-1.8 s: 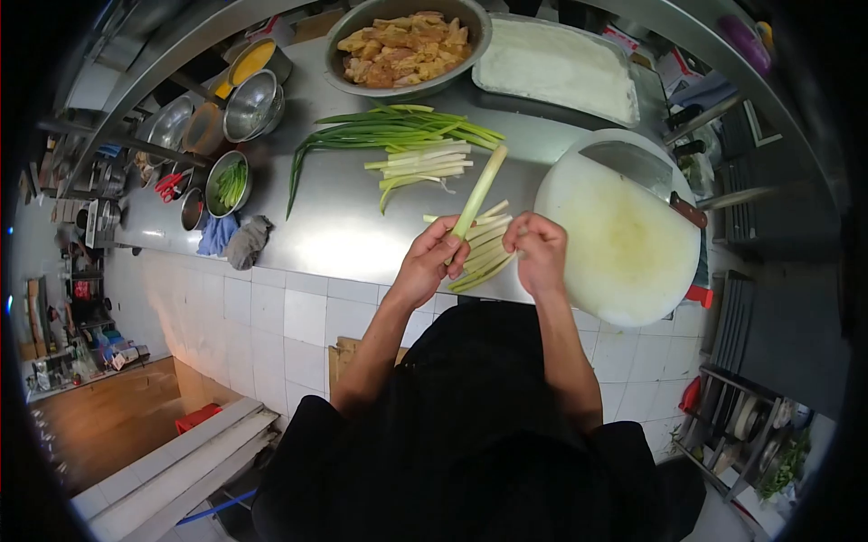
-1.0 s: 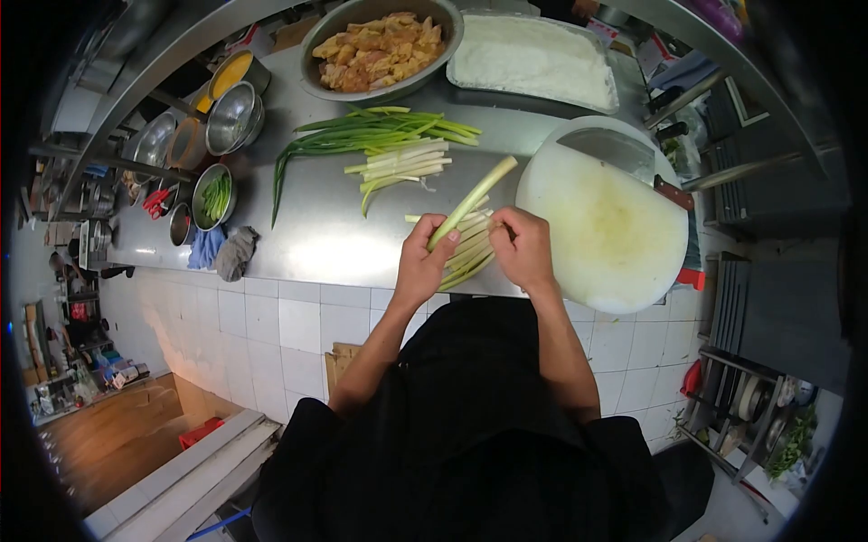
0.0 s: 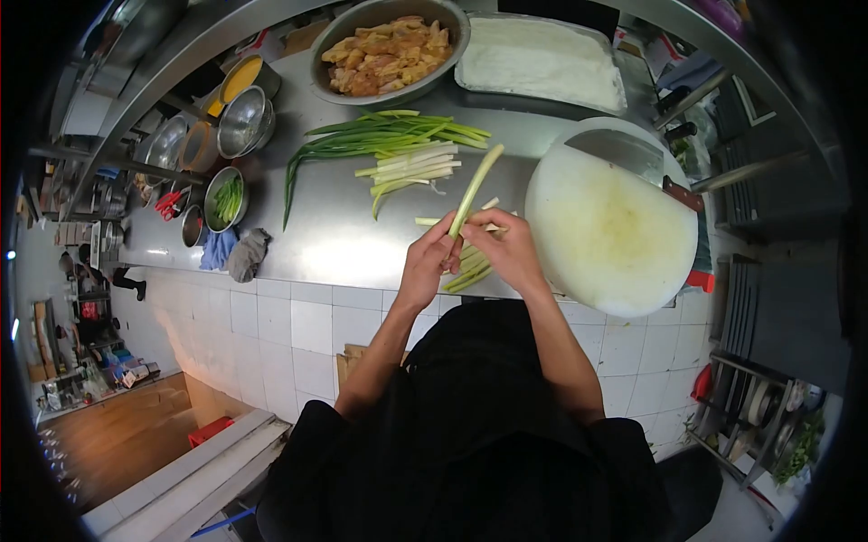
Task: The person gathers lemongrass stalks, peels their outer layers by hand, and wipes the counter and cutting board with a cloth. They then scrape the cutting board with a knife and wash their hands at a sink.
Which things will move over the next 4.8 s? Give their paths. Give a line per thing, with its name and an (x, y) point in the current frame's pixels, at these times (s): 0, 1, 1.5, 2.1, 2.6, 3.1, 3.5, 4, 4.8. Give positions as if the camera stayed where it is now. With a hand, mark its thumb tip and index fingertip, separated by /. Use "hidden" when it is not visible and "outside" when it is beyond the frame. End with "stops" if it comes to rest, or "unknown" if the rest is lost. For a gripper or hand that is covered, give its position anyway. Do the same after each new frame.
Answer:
thick pale green stalk: (473, 191) (476, 217) (500, 226) (583, 233) (608, 249) (583, 236) (578, 233) (567, 236) (485, 213)
left hand: (444, 233)/(459, 215) (436, 241)/(456, 229) (465, 253)/(471, 233) (556, 255)/(571, 232) (581, 269)/(597, 250) (547, 258)/(574, 236) (548, 252)/(567, 232) (545, 259)/(557, 236) (458, 239)/(472, 213)
right hand: (472, 226)/(471, 227) (627, 214)/(629, 223) (540, 215)/(535, 202) (589, 243)/(581, 239) (624, 246)/(614, 241) (599, 233)/(588, 229) (596, 229)/(586, 223) (586, 229)/(580, 226) (754, 256)/(759, 255)

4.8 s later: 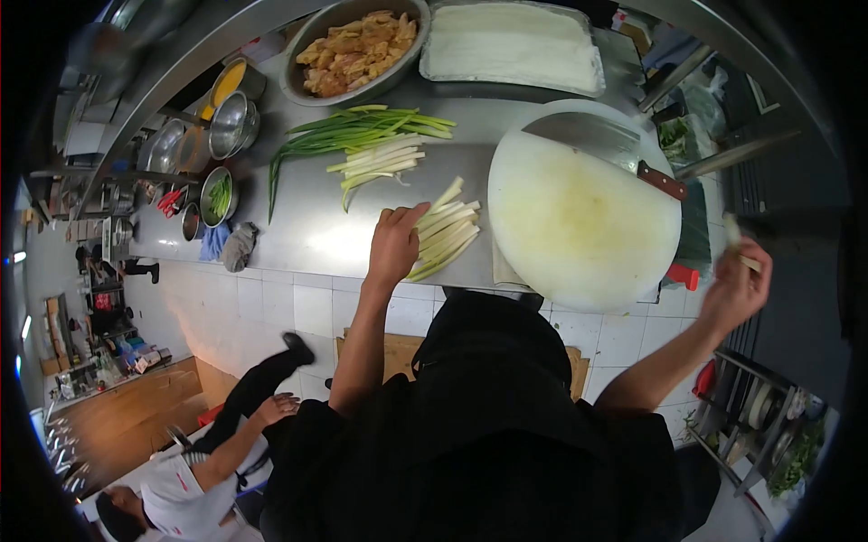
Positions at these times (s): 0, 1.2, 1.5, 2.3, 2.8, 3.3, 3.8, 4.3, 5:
thick white and green stalk: hidden hidden (395, 190) (523, 250) (495, 231) (440, 220) (418, 198) hidden hidden
small bunch of white stalks: hidden hidden hidden hidden hidden hidden hidden (392, 159) (338, 145)
left hand: (411, 230)/(424, 204) (382, 185)/(387, 162) (388, 199)/(391, 183) (480, 223)/(482, 199) (451, 179)/(474, 191) (389, 162)/(412, 172) (433, 194)/(424, 192) (388, 169)/(392, 158) (326, 134)/(327, 126)
right hand: (736, 254)/(743, 252) (655, 253)/(655, 246) (611, 261)/(611, 254) (513, 210)/(499, 227) (528, 274)/(532, 293) (607, 229)/(612, 247) (776, 255)/(779, 256) (736, 285)/(740, 275) (637, 243)/(637, 233)

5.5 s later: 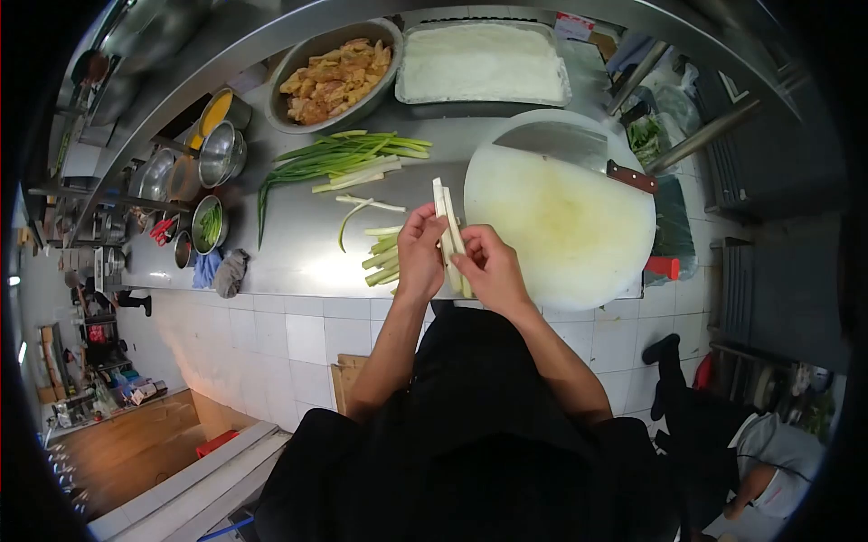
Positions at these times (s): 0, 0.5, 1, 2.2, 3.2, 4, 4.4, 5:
small bunch of white stalks: (449, 237) (460, 250) (442, 254) (407, 225) (420, 235) hidden hidden hidden
thin white stalk with green tail: (373, 205) (373, 205) (373, 205) (373, 205) (373, 205) (340, 183) (426, 216) (409, 222)
left hand: (440, 218)/(440, 208) (462, 234)/(463, 221) (443, 234)/(446, 220) (390, 211)/(384, 197) (425, 239)/(422, 213) (343, 194)/(345, 190) (417, 227)/(434, 225) (308, 223)/(318, 224)
right hand: (458, 259)/(464, 240) (498, 251)/(493, 226) (472, 265)/(479, 247) (446, 249)/(451, 248) (592, 235)/(591, 226) (653, 252)/(653, 237) (428, 192)/(432, 187) (415, 223)/(428, 204)

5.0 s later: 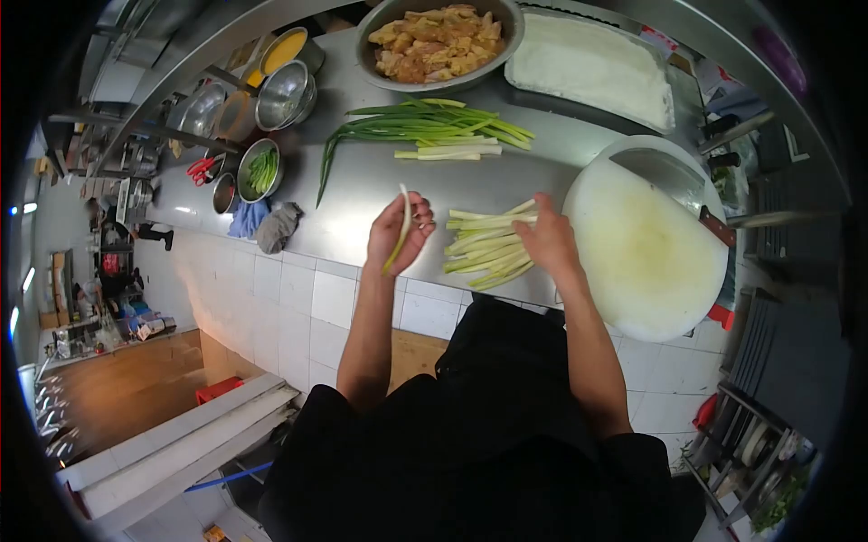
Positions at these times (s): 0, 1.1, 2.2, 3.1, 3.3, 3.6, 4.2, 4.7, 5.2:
thin white stalk with green tail: (509, 217) (506, 187) stops
slender pale stalk: hidden (694, 323) (636, 318) (500, 235) (502, 227) (497, 201) stops
short pale stalk: hidden hidden hidden hidden hidden (478, 163) (432, 181) (657, 235) (675, 250)
left hand: (401, 195)/(416, 200) (723, 328)/(735, 323) (642, 308)/(638, 302) (411, 184)/(418, 182) (451, 204)/(454, 204) (602, 282)/(610, 253) (414, 193)/(412, 187) (603, 241)/(607, 267) (624, 258)/(620, 272)
right hand: (518, 221)/(532, 203) (734, 331)/(739, 329) (647, 295)/(647, 283) (523, 239)/(521, 225) (516, 246)/(519, 217) (603, 283)/(609, 261) (745, 330)/(750, 321) (617, 229)/(620, 214) (679, 217)/(654, 225)

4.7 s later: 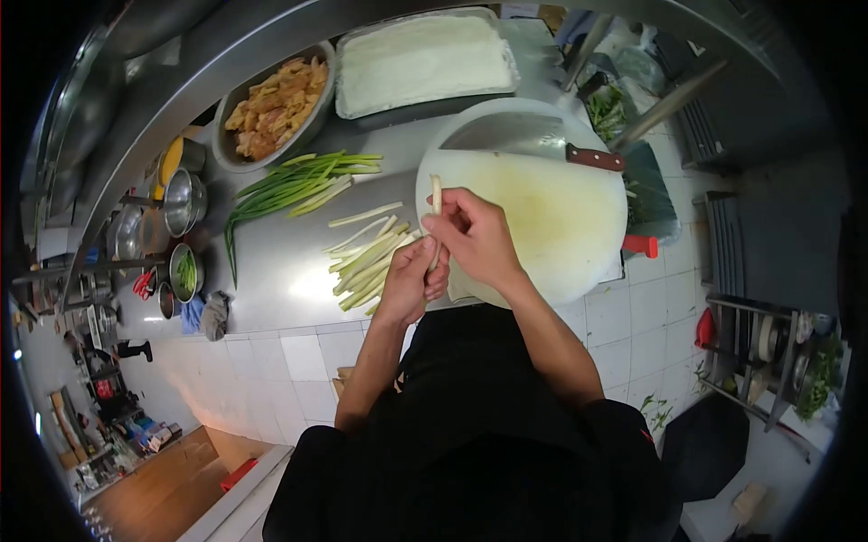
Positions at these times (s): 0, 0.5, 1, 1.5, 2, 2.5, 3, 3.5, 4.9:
short pale stalk: (437, 217) (476, 219) (478, 235) (487, 224) (525, 237) (693, 206) hidden hidden hidden
long yellow-green stalk: hidden hidden hidden hidden hidden hidden (320, 215) (307, 233) (432, 227)
slim light green stalk: hidden hidden hidden hidden hidden hidden (326, 196) (356, 213) (356, 213)
left hand: (430, 237)/(445, 259) (465, 242)/(472, 256) (469, 258)/(465, 246) (475, 248)/(470, 234) (506, 266)/(504, 251) (326, 188)/(326, 179) (327, 216)/(326, 212) (462, 274)/(462, 263) (440, 241)/(429, 207)
right hand: (431, 221)/(431, 205) (506, 174)/(486, 195) (490, 202)/(486, 215) (525, 204)/(511, 214) (550, 211)/(538, 218) (713, 216)/(706, 209) (694, 250)/(693, 240) (469, 268)/(460, 254) (460, 258)/(465, 255)

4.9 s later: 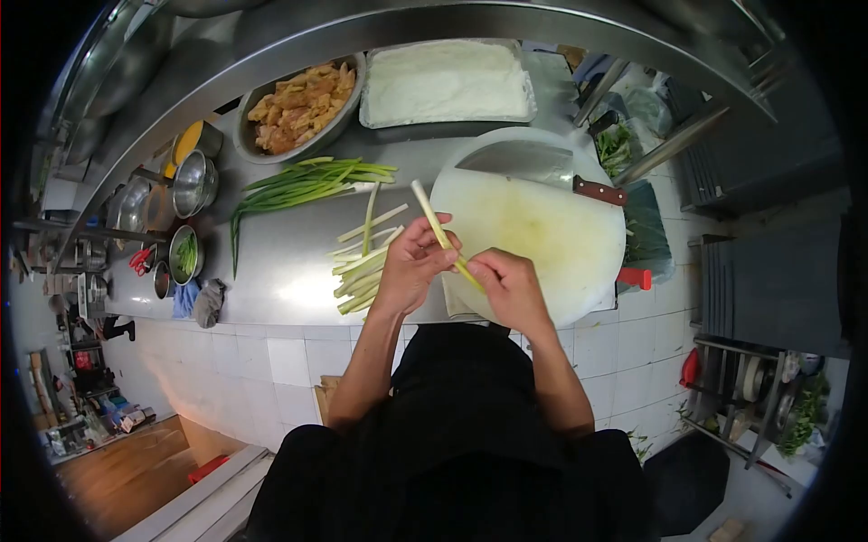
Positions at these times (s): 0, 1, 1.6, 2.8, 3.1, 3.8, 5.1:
long yellow-green stalk: (445, 238) (522, 250) (498, 242) (505, 235) (502, 248) (509, 251) hidden
white-tipped stalk: (362, 187) (362, 187) (362, 187) (362, 187) (362, 187) (362, 187) (359, 205)
left hand: (451, 252)/(444, 219) (468, 275)/(482, 259) (453, 263)/(459, 243) (483, 273)/(479, 253) (482, 270)/(477, 250) (475, 281)/(477, 285) (349, 214)/(350, 212)
right hand: (469, 270)/(473, 268) (602, 225)/(594, 232) (555, 249)/(558, 243) (500, 255)/(502, 263) (488, 266)/(488, 266) (636, 223)/(634, 214) (672, 268)/(671, 262)

